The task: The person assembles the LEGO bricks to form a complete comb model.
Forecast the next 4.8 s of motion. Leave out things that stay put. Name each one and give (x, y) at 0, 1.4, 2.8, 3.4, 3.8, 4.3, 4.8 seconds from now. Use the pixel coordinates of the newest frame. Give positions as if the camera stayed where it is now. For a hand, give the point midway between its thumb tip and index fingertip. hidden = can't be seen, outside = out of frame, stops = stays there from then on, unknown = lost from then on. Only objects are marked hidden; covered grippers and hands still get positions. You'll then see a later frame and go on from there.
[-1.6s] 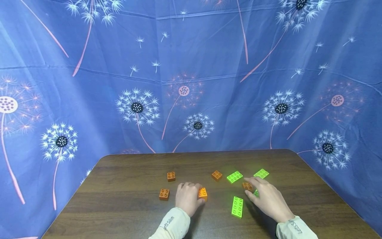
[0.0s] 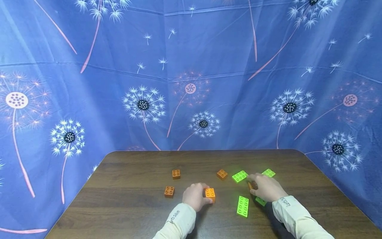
dark orange square brick: (252, 185) (237, 181) (213, 189) stops
right hand: (253, 189) (239, 185) (216, 191) (214, 195) (214, 196) (214, 195) (217, 195)

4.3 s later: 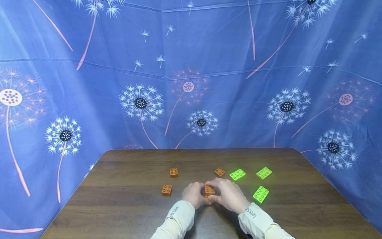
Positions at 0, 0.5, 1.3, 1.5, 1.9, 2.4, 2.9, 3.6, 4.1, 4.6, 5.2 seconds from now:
lime green rectangular brick: (238, 207) (238, 207) (238, 207) (238, 207) (240, 206) (235, 205) (235, 203) (232, 197) (226, 190) (219, 189) (216, 188)
right hand: (211, 193) (215, 194) (238, 196) (241, 199) (243, 206) (238, 209) (235, 208) (231, 199) (224, 191) (216, 190) (215, 190)

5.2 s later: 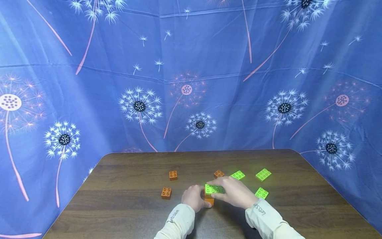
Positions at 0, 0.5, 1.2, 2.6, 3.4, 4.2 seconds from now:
left hand: (212, 202) (213, 201) (212, 201) (212, 200) (199, 193) (176, 192)

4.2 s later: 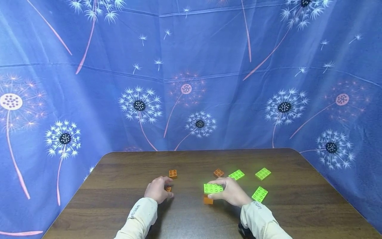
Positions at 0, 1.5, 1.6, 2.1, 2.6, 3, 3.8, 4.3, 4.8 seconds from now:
dark orange square brick: (168, 190) (176, 186) (177, 185) (185, 181) (194, 179) (201, 180) (208, 184) stops
left hand: (176, 191) (182, 190) (184, 189) (191, 186) (201, 184) (208, 184) (214, 187) stops

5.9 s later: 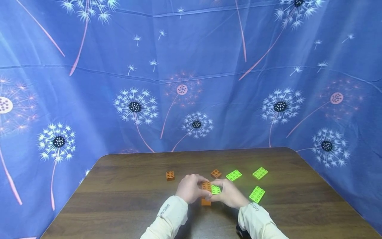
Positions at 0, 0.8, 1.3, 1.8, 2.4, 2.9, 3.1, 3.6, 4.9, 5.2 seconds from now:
lime green rectangular brick: (257, 194) (257, 194) (257, 194) (257, 194) (257, 194) (253, 195) (252, 195) (249, 194) (236, 188) (231, 186)
right hand: (209, 195) (211, 194) (224, 193) (239, 191) (251, 190) (260, 196) (257, 198) (251, 198) (237, 190) (232, 188)

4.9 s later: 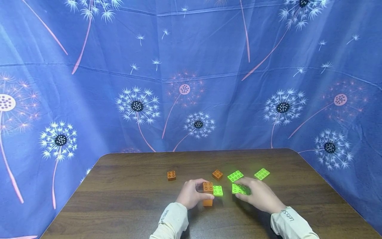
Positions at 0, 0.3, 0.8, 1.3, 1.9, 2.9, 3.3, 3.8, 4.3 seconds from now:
lime green rectangular brick: (241, 189) (236, 188) (226, 185) (217, 186) (212, 185) stops
right hand: (239, 191) (234, 189) (223, 186) (215, 188) (210, 188) (210, 188) (211, 188) (211, 188) (218, 188)

